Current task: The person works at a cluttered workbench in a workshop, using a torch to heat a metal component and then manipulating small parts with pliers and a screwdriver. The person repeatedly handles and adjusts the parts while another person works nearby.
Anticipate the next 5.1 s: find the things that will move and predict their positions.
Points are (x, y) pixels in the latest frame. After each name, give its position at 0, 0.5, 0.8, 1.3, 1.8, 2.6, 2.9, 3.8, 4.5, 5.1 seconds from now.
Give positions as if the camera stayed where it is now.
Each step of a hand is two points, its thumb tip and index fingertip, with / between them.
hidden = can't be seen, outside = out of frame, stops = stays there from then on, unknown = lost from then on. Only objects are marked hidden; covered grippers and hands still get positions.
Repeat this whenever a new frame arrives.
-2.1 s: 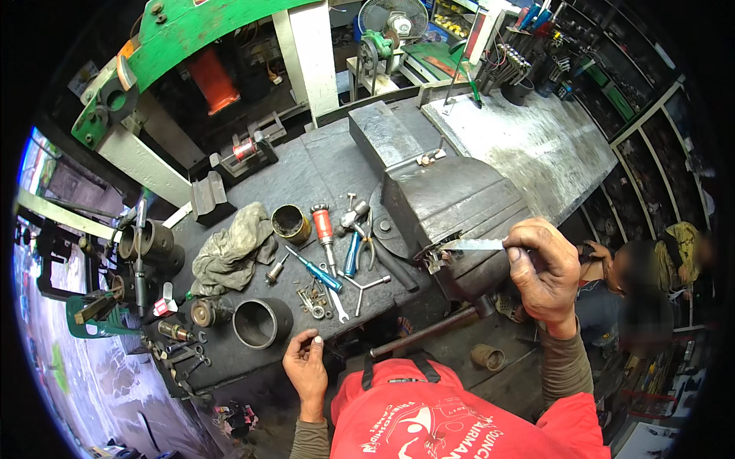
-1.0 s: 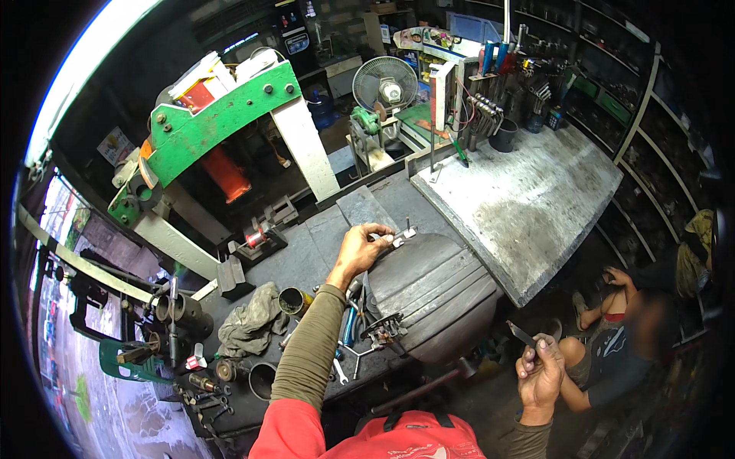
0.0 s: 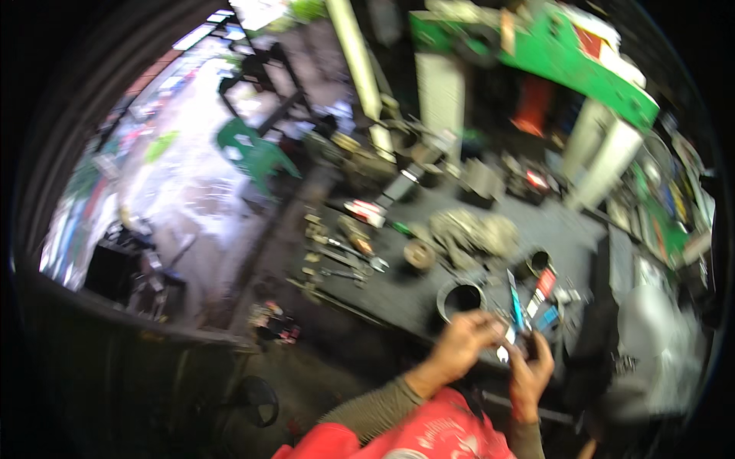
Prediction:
thin flat metal blade: (529, 342) (531, 333) (539, 312) hidden hidden (536, 331) (545, 336) (555, 340) (554, 344) (556, 347)
small metal pin with block head: (506, 340) (511, 317) (520, 306) (457, 311) (415, 309) (474, 304) (526, 312) (566, 323) (564, 320) (573, 322)
left hand: (500, 328)/(505, 326) (499, 318)/(505, 322) (497, 310)/(503, 310) (433, 316)/(432, 306) (397, 314)/(398, 303) (455, 310)/(457, 305) (499, 324)/(498, 318) (527, 334)/(526, 327) (523, 331)/(525, 321) (528, 331)/(533, 321)
right hand: (508, 347)/(521, 333) (500, 341)/(516, 324) (531, 328)/(533, 313) (546, 261)/(549, 260) (535, 261)/(538, 259) (546, 348)/(543, 344) (557, 358)/(556, 352) (566, 360)/(570, 353) (566, 366)/(571, 359) (566, 369)/(572, 362)

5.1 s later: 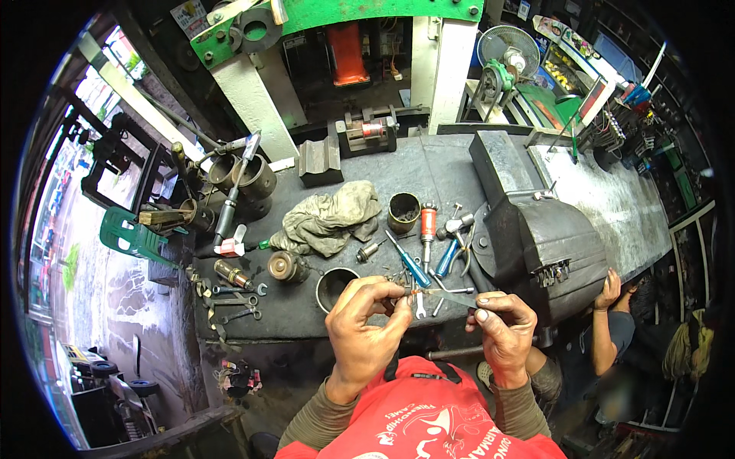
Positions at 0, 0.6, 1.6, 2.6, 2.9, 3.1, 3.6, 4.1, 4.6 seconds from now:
thin flat metal blade: (452, 297) (455, 308) (468, 303) (464, 295) (463, 296) (462, 298) (468, 302) (575, 336) (615, 346)
small metal pin with block head: (410, 295) (419, 303) (419, 299) (421, 296) (421, 298) (422, 298) (419, 300) (492, 212) (585, 236)
left hand: (404, 301)/(400, 290) (406, 306)/(406, 297) (409, 306)/(407, 295) (414, 306)/(410, 294) (414, 305)/(410, 293) (414, 305)/(411, 295) (412, 308)/(408, 296) (482, 220)/(476, 211) (568, 238)/(565, 227)
right hand: (478, 314)/(482, 304) (483, 317)/(482, 308) (493, 317)/(496, 306) (489, 312)/(493, 301) (488, 311)/(491, 301) (486, 313)/(489, 300) (496, 315)/(498, 303) (589, 353)/(592, 341) (618, 363)/(620, 357)

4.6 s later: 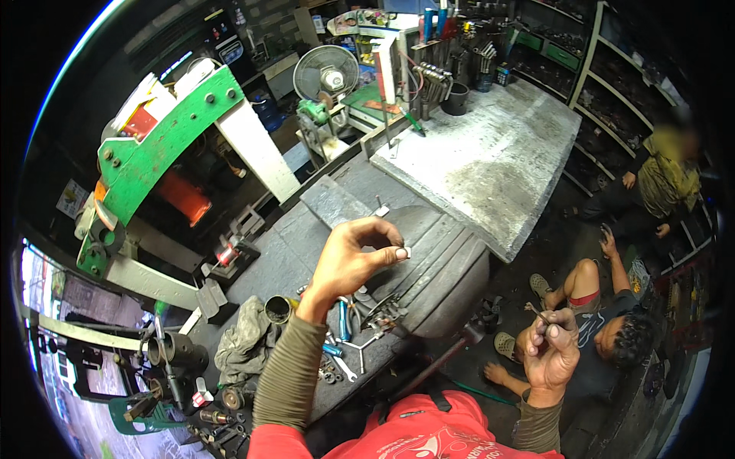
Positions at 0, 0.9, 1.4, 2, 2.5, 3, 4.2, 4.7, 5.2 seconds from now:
thin flat metal blade: (537, 314) (527, 307) hidden hidden (284, 386) (281, 399) (312, 381) (308, 391) (298, 399)
small metal pin with block head: (407, 251) (429, 248) stops
small metal pin with block head: hidden hidden (378, 219) (323, 266) (268, 401) (264, 409) (287, 393) (278, 405) (268, 410)
left hand: (403, 256)/(396, 246) (423, 256)/(415, 237) (384, 228)/(375, 210) (313, 270)/(322, 267) (259, 411)/(264, 404) (255, 421)/(257, 413) (282, 407)/(274, 398) (272, 418)/(263, 410) (263, 422)/(250, 414)
right hand: (552, 330)/(554, 320) (547, 322)/(548, 312) (554, 310)/(552, 296) (480, 326)/(466, 316) (308, 389)/(304, 382) (302, 404)/(297, 397) (337, 384)/(333, 375) (331, 396)/(329, 386) (318, 407)/(315, 398)

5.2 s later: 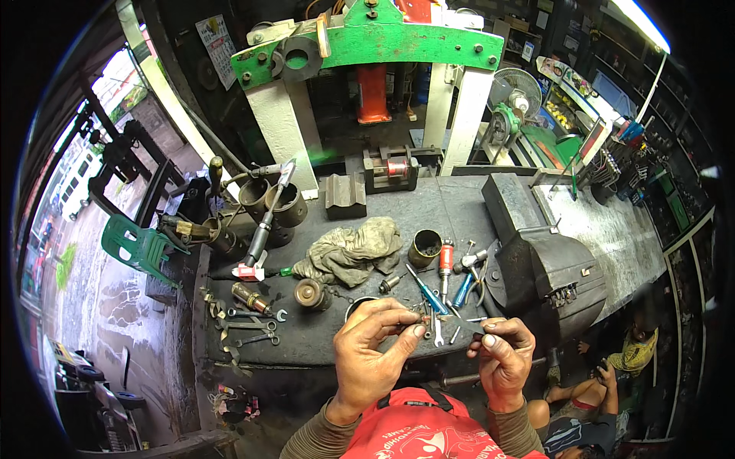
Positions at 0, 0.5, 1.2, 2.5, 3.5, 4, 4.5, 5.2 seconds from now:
thin flat metal blade: (465, 325) (454, 326) (474, 320) (604, 365) (601, 356) (600, 348) (602, 361) (590, 343)
small metal pin with block head: (424, 321) (421, 325) (452, 322) (572, 271) (581, 274) stops
small metal pin with block head: (555, 228) (555, 228) (555, 228) (555, 228) (555, 228) (555, 228) (545, 227) (512, 219)
left hand: (419, 331)/(415, 316) (415, 334)/(411, 318) (443, 334)/(440, 323) (556, 274)/(556, 268) (565, 278)/(569, 272) (565, 280)/(568, 273) (548, 227)/(545, 217) (510, 219)/(509, 215)
right hand: (486, 340)/(489, 330) (476, 342)/(477, 333) (497, 336)/(500, 326) (610, 380)/(615, 373) (605, 373)/(610, 368) (605, 365)/(608, 360) (606, 375)/(607, 371) (600, 361)/(601, 353)

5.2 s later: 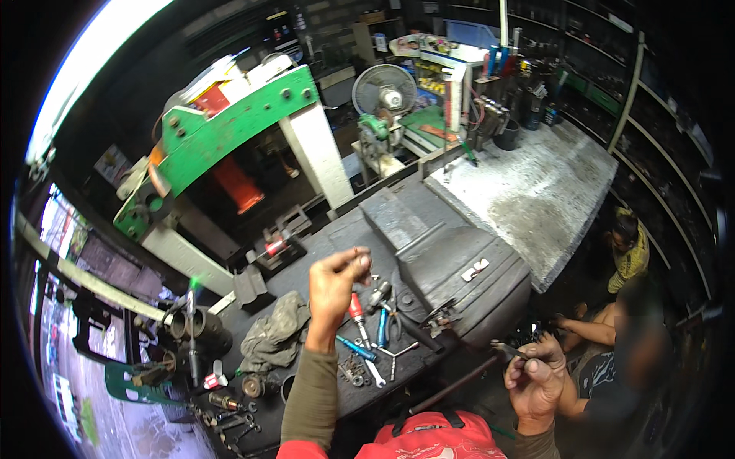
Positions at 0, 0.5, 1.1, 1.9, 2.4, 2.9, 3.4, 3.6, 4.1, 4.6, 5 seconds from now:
thin flat metal blade: (509, 350) (345, 371) (334, 375) (350, 370) (358, 371) (356, 373) (359, 380) (360, 381) (363, 381) stops
small metal pin with block head: (367, 257) (305, 383) (297, 384) (312, 382) (317, 383) (307, 384) (299, 388) (302, 390) (307, 391) (315, 388) (327, 392)
left hand: (365, 260)/(367, 253) (311, 387)/(307, 373) (303, 390)/(298, 380) (317, 388)/(311, 377) (321, 389)/(314, 377) (312, 389)/(304, 378) (308, 392)/(298, 383) (311, 392)/(301, 383) (315, 392)/(305, 384) (322, 390)/(313, 380) (335, 398)/(327, 386)
right hand: (530, 364)/(531, 354) (371, 380)/(370, 370) (356, 384)/(354, 376) (375, 381)/(375, 370) (383, 381)/(382, 371) (382, 383)/(383, 373) (385, 389)/(384, 380) (385, 390)/(385, 382) (390, 391)/(390, 382) stops

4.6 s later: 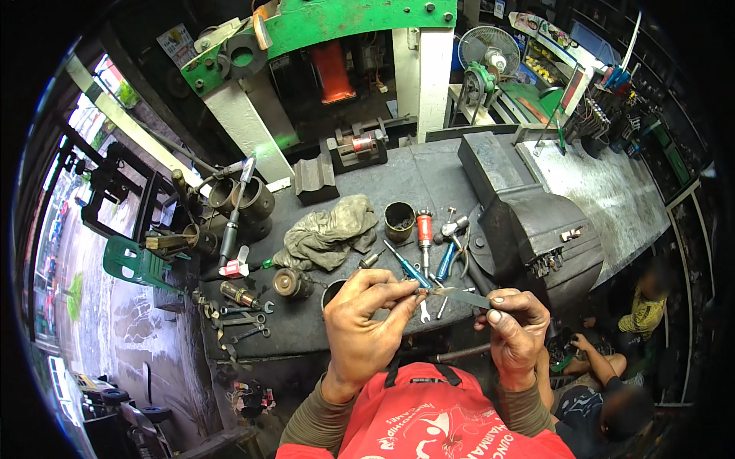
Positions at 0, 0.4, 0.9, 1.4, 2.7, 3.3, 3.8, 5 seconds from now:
thin flat metal blade: (467, 298) (470, 302) (480, 303) (568, 322) hidden hidden (542, 295) (476, 291)
small metal pin with block head: (420, 293) (434, 300) (446, 306) (494, 254) (584, 226) stops
small metal pin with block head: (451, 211) (451, 211) (451, 211) (451, 211) (451, 211) (448, 206) (457, 205) (439, 286)
left hand: (414, 300)/(414, 284) (429, 311)/(426, 295) (440, 317)/(437, 303) (481, 260)/(481, 245) (450, 176)/(448, 168) (440, 208)/(445, 205) (450, 214)/(451, 209) (435, 294)/(438, 283)
right hand: (490, 316)/(495, 306) (494, 320)/(499, 308) (504, 322)/(509, 312) (581, 346)/(586, 335) (603, 358)/(605, 351) (587, 361)/(592, 347) (563, 317)/(564, 306) (502, 312)/(505, 302)

